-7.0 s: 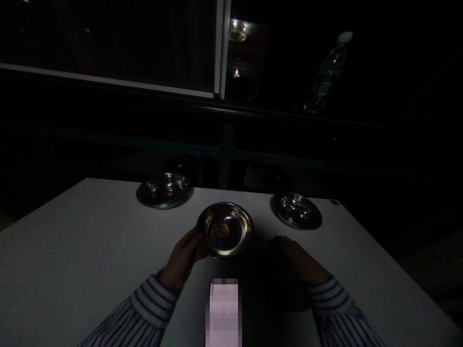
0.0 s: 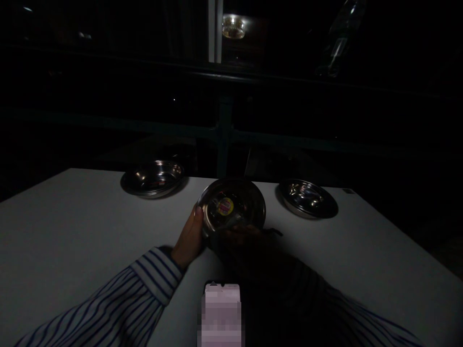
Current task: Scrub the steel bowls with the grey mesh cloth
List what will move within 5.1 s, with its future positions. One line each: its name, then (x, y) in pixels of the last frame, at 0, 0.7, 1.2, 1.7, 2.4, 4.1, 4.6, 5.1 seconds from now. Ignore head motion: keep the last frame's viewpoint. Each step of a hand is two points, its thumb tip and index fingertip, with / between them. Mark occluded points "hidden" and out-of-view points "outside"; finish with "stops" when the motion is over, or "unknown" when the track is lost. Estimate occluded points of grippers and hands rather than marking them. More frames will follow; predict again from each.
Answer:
grey mesh cloth: (235, 228) (246, 225) (226, 228) (216, 223) (217, 222) (225, 222) (215, 218) (233, 222)
left hand: (200, 205)/(212, 197) (201, 203)/(212, 196) (199, 202)/(215, 199) (201, 204)/(221, 202) (202, 204)/(222, 199) (206, 205)/(219, 199) (205, 203)/(215, 196) (201, 201)/(211, 197)
right hand: (226, 251)/(218, 239) (234, 248)/(233, 242) (223, 251)/(212, 236) (214, 244)/(207, 229) (213, 242)/(205, 225) (220, 250)/(216, 234) (212, 248)/(209, 231) (227, 249)/(223, 234)

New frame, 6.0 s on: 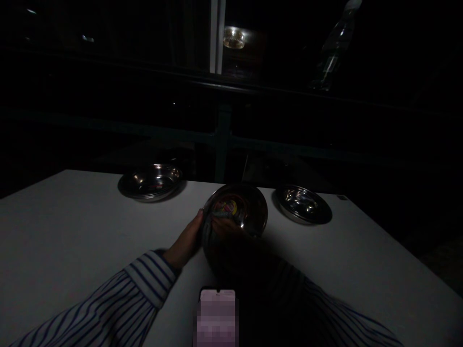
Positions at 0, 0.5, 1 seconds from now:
grey mesh cloth: (225, 228) (222, 228) (242, 225)

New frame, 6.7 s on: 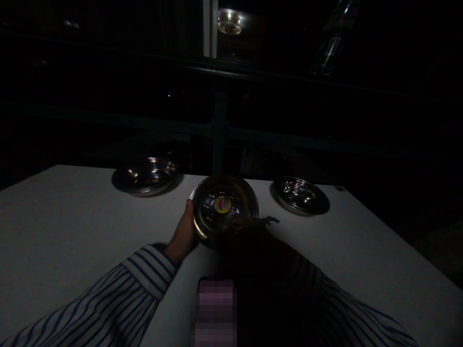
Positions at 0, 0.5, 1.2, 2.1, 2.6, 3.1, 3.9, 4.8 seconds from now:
grey mesh cloth: (239, 223) (243, 214) (207, 223) (238, 222) (217, 225) (243, 219) (243, 222) (221, 228)
left hand: (190, 199)/(209, 198) (184, 197)/(208, 196) (193, 198)/(218, 204) (190, 200)/(210, 198) (194, 200)/(215, 199) (188, 201)/(210, 199) (191, 200)/(213, 199) (192, 200)/(215, 200)
right hand: (225, 245)/(221, 239) (230, 242)/(230, 238) (206, 252)/(201, 222) (225, 246)/(222, 239) (215, 245)/(209, 237) (233, 252)/(228, 241) (230, 249)/(227, 245) (214, 252)/(205, 241)

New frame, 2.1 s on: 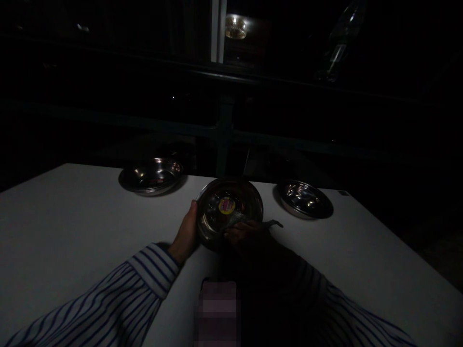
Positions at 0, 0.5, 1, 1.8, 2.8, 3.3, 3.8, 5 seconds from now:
grey mesh cloth: (241, 224) (221, 226) (246, 221) (246, 224) (224, 229) (236, 231) (246, 226) (249, 229)
right hand: (228, 247)/(225, 240) (218, 246)/(213, 238) (236, 254)/(231, 243) (233, 251)/(230, 247) (217, 253)/(208, 242) (228, 253)/(219, 244) (233, 256)/(230, 250) (235, 249)/(233, 251)

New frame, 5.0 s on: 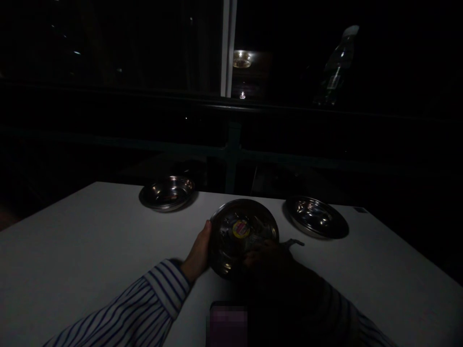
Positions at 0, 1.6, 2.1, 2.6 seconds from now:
grey mesh cloth: (259, 248) (255, 245) (252, 246) (246, 249)
right hand: (245, 269)/(243, 270) (239, 271)/(233, 269) (237, 272)/(231, 266) (237, 276)/(225, 262)

